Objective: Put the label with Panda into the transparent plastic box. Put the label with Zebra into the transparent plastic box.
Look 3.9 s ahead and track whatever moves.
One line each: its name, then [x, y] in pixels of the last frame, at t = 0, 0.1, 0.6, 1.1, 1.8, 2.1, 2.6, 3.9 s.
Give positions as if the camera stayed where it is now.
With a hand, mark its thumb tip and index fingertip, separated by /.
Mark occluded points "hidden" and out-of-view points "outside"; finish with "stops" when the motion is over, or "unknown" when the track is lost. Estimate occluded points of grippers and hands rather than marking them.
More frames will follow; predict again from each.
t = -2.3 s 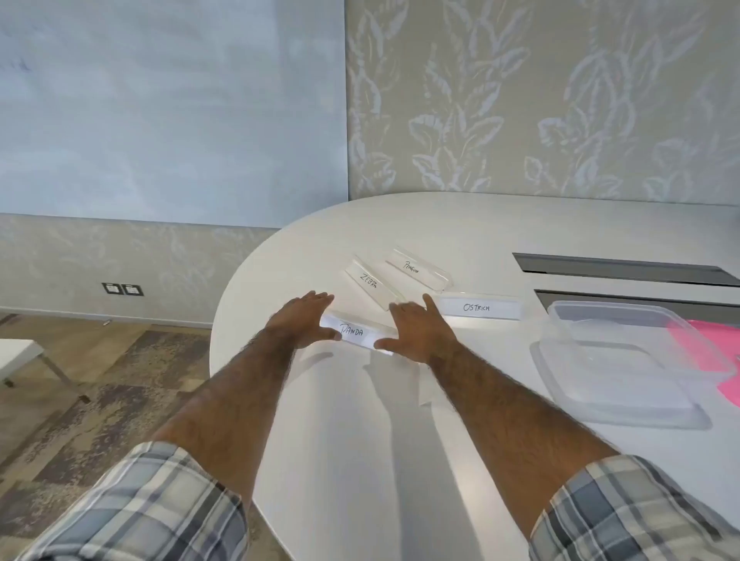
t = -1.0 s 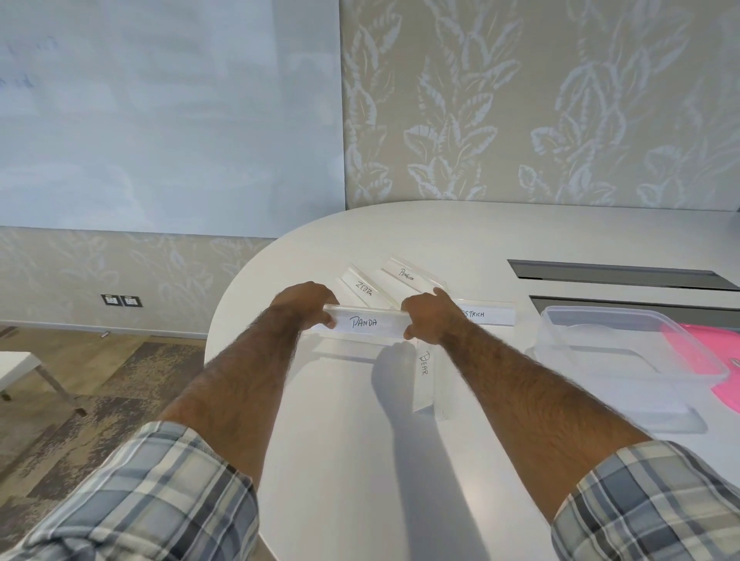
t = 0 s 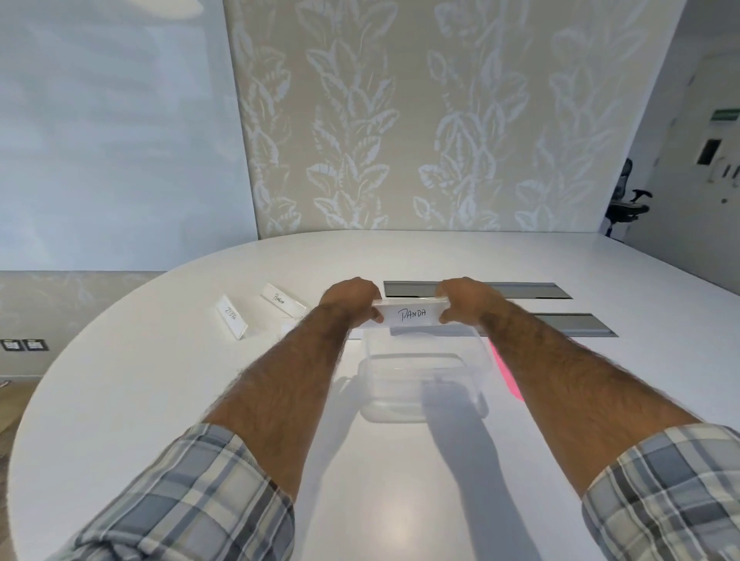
white Panda name label: [412, 312] [419, 317] [424, 333] [423, 350] [420, 357] stops
left hand: [379, 320]/[378, 300] [389, 323]/[386, 306] [397, 336]/[393, 315] [394, 350]/[389, 339] [388, 358]/[387, 348] [385, 358]/[386, 350] [400, 347]/[396, 340] [193, 305]/[197, 281]
right hand: [443, 321]/[440, 295] [449, 325]/[446, 298] [454, 341]/[451, 319] [453, 354]/[449, 333] [455, 362]/[448, 345] [454, 363]/[446, 347] [443, 348]/[444, 341] [260, 306]/[280, 283]

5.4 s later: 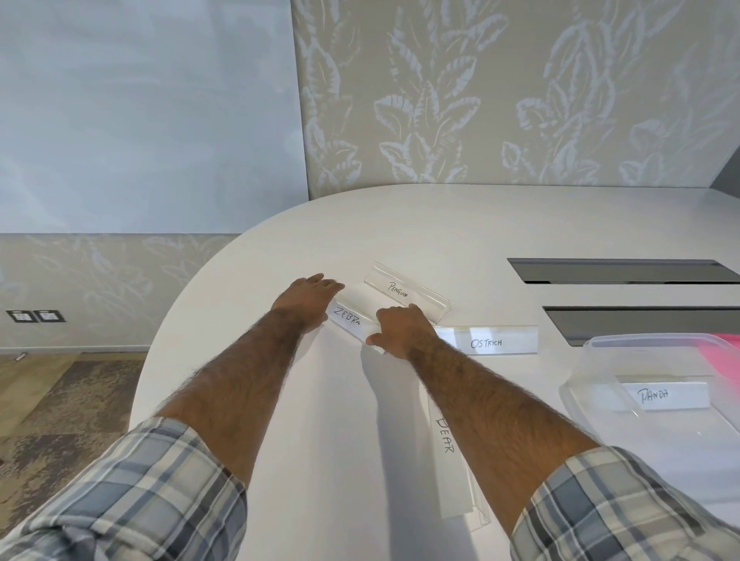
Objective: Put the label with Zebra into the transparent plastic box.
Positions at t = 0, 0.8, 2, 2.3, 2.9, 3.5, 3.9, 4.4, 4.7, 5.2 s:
white Zebra name label: [350, 318] [348, 327] [657, 345] [699, 369] [693, 388] [681, 409] [669, 424] [674, 431] stops
left hand: [322, 311]/[340, 282] [318, 318]/[326, 304] [638, 357]/[623, 337] [679, 377]/[664, 350] [683, 394]/[664, 366] [667, 417]/[650, 392] [659, 420]/[643, 406] [665, 438]/[653, 414] [680, 422]/[655, 402] [614, 373]/[578, 358]
right hand: [370, 336]/[385, 328] [383, 336]/[383, 313] [730, 363]/[698, 317] outside/[737, 339] outside/[731, 365] outside outside/[721, 402] outside/[723, 405] outside/[732, 408] [701, 369]/[687, 355]

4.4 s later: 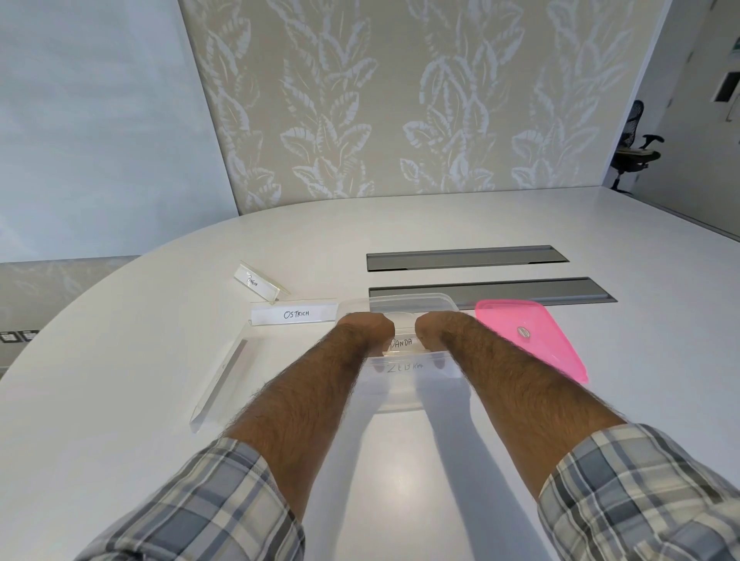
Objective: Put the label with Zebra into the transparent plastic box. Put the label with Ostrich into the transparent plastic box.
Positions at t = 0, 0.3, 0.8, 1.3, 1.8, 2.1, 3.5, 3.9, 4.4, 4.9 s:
white Ostrich name label: [295, 313] [295, 313] [295, 313] [295, 313] [289, 312] [294, 313] [288, 287] [327, 276] [388, 293] [404, 308]
left hand: [375, 365]/[374, 350] [383, 352]/[378, 341] [304, 312]/[299, 307] [245, 313]/[244, 284] [258, 313]/[263, 291] [264, 315]/[269, 295] [253, 294]/[258, 280] [289, 284]/[294, 271] [350, 301]/[353, 286] [369, 315]/[367, 297]
right hand: [437, 342]/[435, 342] [436, 343]/[432, 342] [379, 309]/[384, 302] [319, 301]/[323, 289] [315, 310]/[323, 295] [318, 310]/[326, 293] [327, 279]/[322, 273] [369, 267]/[362, 257] [431, 289]/[425, 273] [443, 308]/[436, 287]

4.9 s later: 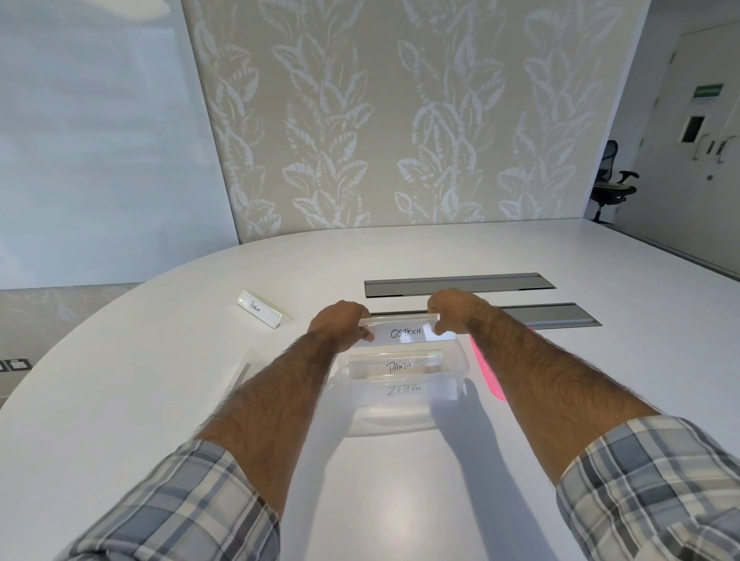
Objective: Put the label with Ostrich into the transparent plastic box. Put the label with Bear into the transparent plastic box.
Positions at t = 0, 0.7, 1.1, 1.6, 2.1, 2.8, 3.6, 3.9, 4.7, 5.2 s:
white Ostrich name label: [404, 331] [399, 342] [398, 355] [398, 363] stops
white Bear name label: [238, 378] [238, 378] [238, 378] [238, 378] [238, 378] [238, 378] [249, 400] [251, 398] [250, 388] [295, 347]
left hand: [370, 338]/[368, 321] [370, 340]/[368, 323] [368, 354]/[363, 341] [367, 363]/[362, 348] [358, 325]/[345, 330] [188, 357]/[227, 328] [218, 386]/[230, 364] [218, 394]/[238, 365] [214, 391]/[235, 371] [264, 355]/[280, 331]
right hand: [439, 331]/[432, 311] [422, 354]/[419, 334] [419, 367]/[415, 343] [423, 363]/[417, 348] [396, 330]/[399, 316] [227, 364]/[261, 354] [254, 398]/[261, 380] [264, 393]/[264, 389] [273, 397]/[279, 373] [327, 357]/[328, 335]

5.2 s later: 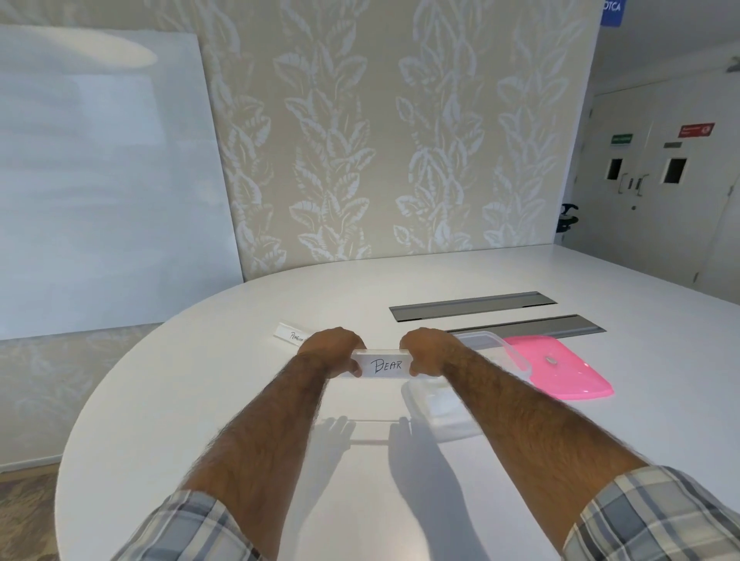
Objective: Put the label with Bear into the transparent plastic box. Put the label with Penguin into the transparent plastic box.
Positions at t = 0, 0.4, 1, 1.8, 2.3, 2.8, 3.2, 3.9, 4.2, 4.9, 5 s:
white Bear name label: [384, 364] [458, 348] [470, 366] [472, 381] [472, 391] stops
left hand: [356, 374]/[362, 352] [437, 356]/[436, 337] [452, 373]/[442, 353] [447, 384]/[446, 371] [446, 390]/[444, 375] [442, 386]/[440, 382] [433, 346]/[422, 340] [306, 332]/[297, 314] [272, 325]/[271, 312] [275, 334]/[280, 312] [278, 336]/[284, 313]
right hand: [417, 370]/[409, 352] [493, 351]/[480, 335] [500, 360]/[483, 345] [500, 372]/[505, 368] [498, 379]/[503, 366] [498, 387]/[492, 378] [480, 348]/[492, 345] [371, 327]/[381, 303] [341, 328]/[355, 315] [314, 336]/[331, 332] [313, 340]/[330, 337]

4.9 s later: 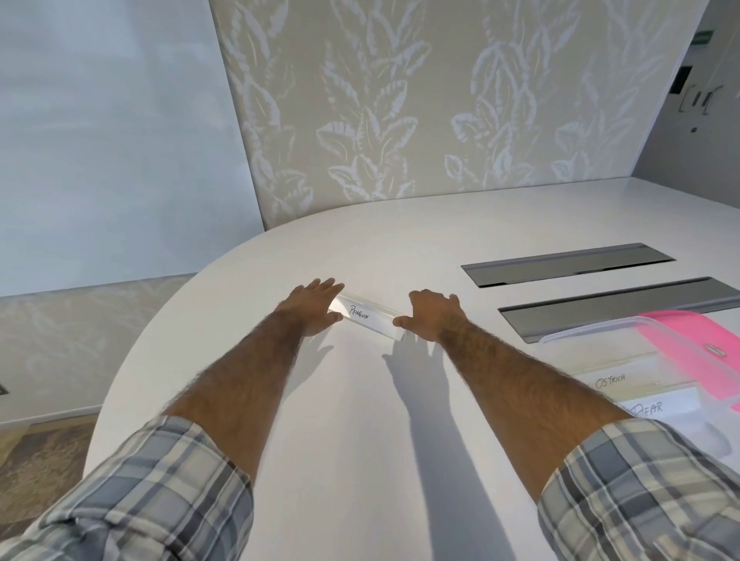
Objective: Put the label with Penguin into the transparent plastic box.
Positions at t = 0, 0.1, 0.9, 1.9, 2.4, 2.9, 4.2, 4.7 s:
white Penguin name label: [368, 317] [368, 317] [368, 322] [358, 338] [429, 328] [611, 316] [619, 361] [612, 373]
left hand: [340, 314]/[342, 282] [343, 316]/[346, 282] [331, 324]/[340, 306] [316, 344]/[327, 326] [394, 346]/[395, 320] [589, 345]/[576, 315] [592, 378]/[578, 350] [584, 386]/[569, 362]
right hand: [397, 320]/[417, 312] [393, 323]/[414, 317] [418, 326]/[408, 317] [402, 339]/[398, 326] [491, 327]/[478, 308] [677, 321]/[655, 290] [693, 339]/[667, 338] [679, 340]/[657, 348]

